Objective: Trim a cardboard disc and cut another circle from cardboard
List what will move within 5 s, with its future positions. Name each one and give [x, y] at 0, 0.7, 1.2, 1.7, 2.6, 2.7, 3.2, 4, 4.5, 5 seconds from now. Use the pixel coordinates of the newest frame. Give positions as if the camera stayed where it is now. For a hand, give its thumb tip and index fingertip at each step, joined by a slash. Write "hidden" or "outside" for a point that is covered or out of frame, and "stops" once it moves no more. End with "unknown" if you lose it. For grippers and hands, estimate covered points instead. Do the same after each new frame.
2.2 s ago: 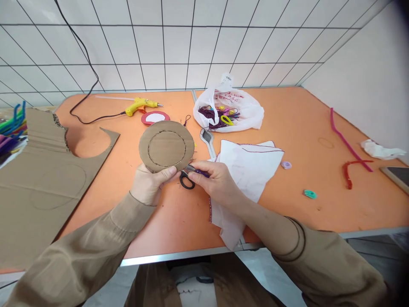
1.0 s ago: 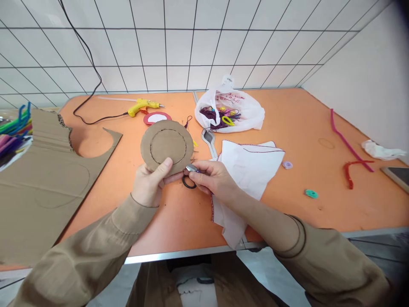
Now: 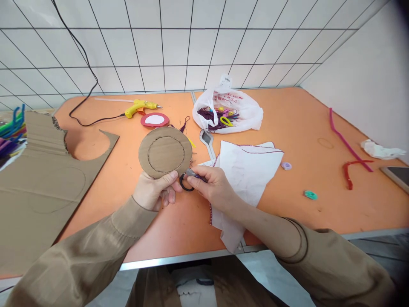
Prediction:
brown cardboard disc: [166, 153] [164, 154] [160, 147] [163, 149] [163, 152] [163, 152] [165, 153] [164, 151] [167, 154] [167, 156]
left hand: [184, 170]/[181, 177] [183, 171]/[180, 177] [174, 165]/[176, 170] [178, 167]/[178, 172] [181, 170]/[177, 174] [181, 170]/[177, 174] [183, 173]/[178, 178] [179, 163]/[180, 172] [176, 162]/[175, 173] [178, 165]/[176, 174]

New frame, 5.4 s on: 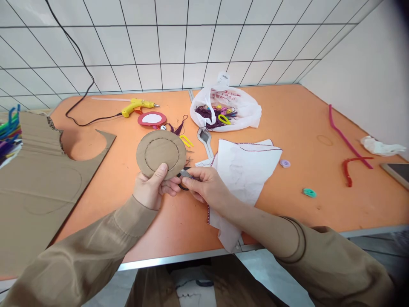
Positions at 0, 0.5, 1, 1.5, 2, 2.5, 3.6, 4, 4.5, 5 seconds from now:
brown cardboard disc: [161, 155] [164, 151] [161, 150] [163, 154] [170, 157] [167, 156] [165, 156] [165, 158] [161, 154] [158, 153]
left hand: [173, 164]/[174, 172] [169, 159]/[167, 175] [169, 158]/[168, 174] [172, 163]/[171, 178] [176, 166]/[173, 182] [174, 164]/[173, 179] [159, 154]/[172, 161] [152, 159]/[166, 167] [157, 160]/[167, 166] [156, 159]/[166, 165]
right hand: [181, 180]/[186, 187] [186, 176]/[191, 185] [186, 176]/[190, 184] [186, 181]/[193, 189] [186, 183]/[194, 190] [182, 181]/[193, 189] [186, 184]/[192, 187] [185, 187]/[189, 186] [187, 184]/[181, 167] [186, 184]/[181, 175]

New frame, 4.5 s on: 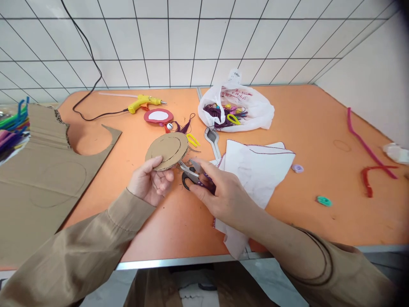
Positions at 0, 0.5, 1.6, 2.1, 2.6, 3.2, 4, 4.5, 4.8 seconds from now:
left hand: [162, 158]/[173, 164] [161, 156]/[172, 163] [175, 155]/[181, 167] [177, 156]/[181, 168] [180, 159]/[182, 174] [185, 165]/[182, 183] [182, 161]/[181, 178] [187, 167]/[184, 181] [186, 167]/[185, 179]
right hand: [193, 184]/[188, 166] [192, 184]/[187, 174] unknown

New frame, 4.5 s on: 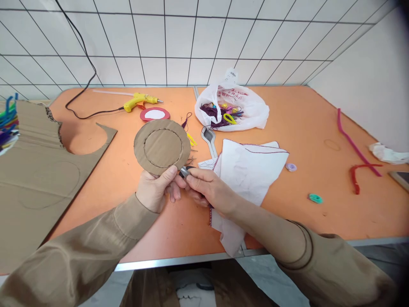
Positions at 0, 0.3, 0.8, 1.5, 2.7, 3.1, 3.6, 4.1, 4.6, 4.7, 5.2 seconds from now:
brown cardboard disc: [162, 148] [160, 147] [162, 146] [165, 146] [160, 146] [157, 145] [156, 146] [154, 144] [158, 146] [158, 146] [153, 145]
purple-handled thread snips: [187, 173] [186, 172] [186, 172] [190, 171] [188, 172] [189, 176] [189, 177] [188, 177] [188, 192] [187, 189] [187, 194]
left hand: [184, 166]/[181, 180] [183, 166]/[181, 178] [181, 165]/[178, 176] [181, 167]/[180, 175] [175, 159]/[176, 170] [171, 158]/[176, 165] [171, 158]/[175, 164] [167, 156]/[171, 162] [171, 159]/[174, 165] [170, 159]/[173, 166] [168, 156]/[173, 158]
right hand: [184, 176]/[189, 187] [184, 174]/[188, 189] [185, 176]/[190, 187] [190, 174]/[198, 184] [185, 177]/[194, 185] [182, 187]/[195, 186] [185, 188]/[181, 173] [183, 187]/[181, 182] [177, 194]/[185, 197] [178, 193]/[183, 197] [180, 201]/[190, 202]

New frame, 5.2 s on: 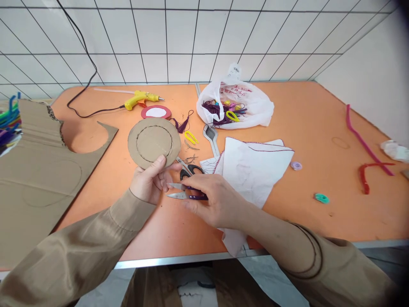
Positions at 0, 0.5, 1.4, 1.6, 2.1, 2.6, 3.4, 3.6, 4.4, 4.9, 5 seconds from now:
brown cardboard disc: [154, 143] [157, 145] [165, 146] [165, 146] [164, 146] [165, 146] [162, 149] [161, 150] [160, 148] stops
purple-handled thread snips: [188, 193] [192, 180] [194, 173] [194, 173] [193, 172] [192, 173] [190, 175] [188, 175] [190, 174] stops
left hand: [169, 155]/[174, 157] [168, 154]/[172, 164] [181, 161]/[179, 180] [181, 163]/[178, 180] [180, 163]/[181, 172] [179, 163]/[179, 172] [175, 160]/[176, 169] [176, 161]/[176, 166] stops
right hand: [181, 200]/[191, 201] [188, 186]/[195, 194] [187, 179]/[195, 188] [189, 177]/[193, 186] [187, 177]/[192, 185] [187, 179]/[191, 185] [185, 180]/[189, 188] [182, 180]/[187, 187] [185, 179]/[189, 184] [183, 183]/[188, 184] [183, 181]/[185, 182]

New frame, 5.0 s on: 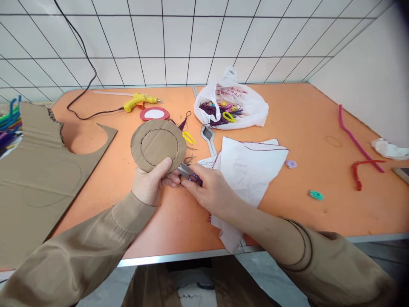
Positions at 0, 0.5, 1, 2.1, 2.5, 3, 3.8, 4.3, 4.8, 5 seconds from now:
left hand: [176, 158]/[173, 163] [175, 159]/[177, 165] [175, 159]/[175, 166] [176, 164]/[173, 168] [176, 162]/[174, 165] [181, 165]/[179, 171] [167, 153]/[171, 161] [169, 154]/[173, 157] [166, 152]/[171, 156] [161, 153]/[171, 157]
right hand: [182, 180]/[184, 181] [185, 179]/[189, 185] [185, 179]/[193, 186] [187, 178]/[195, 185] [188, 177]/[196, 184] [181, 180]/[187, 184] [183, 181]/[194, 184] [181, 183]/[193, 187] [184, 188]/[189, 185] [186, 185]/[181, 182]

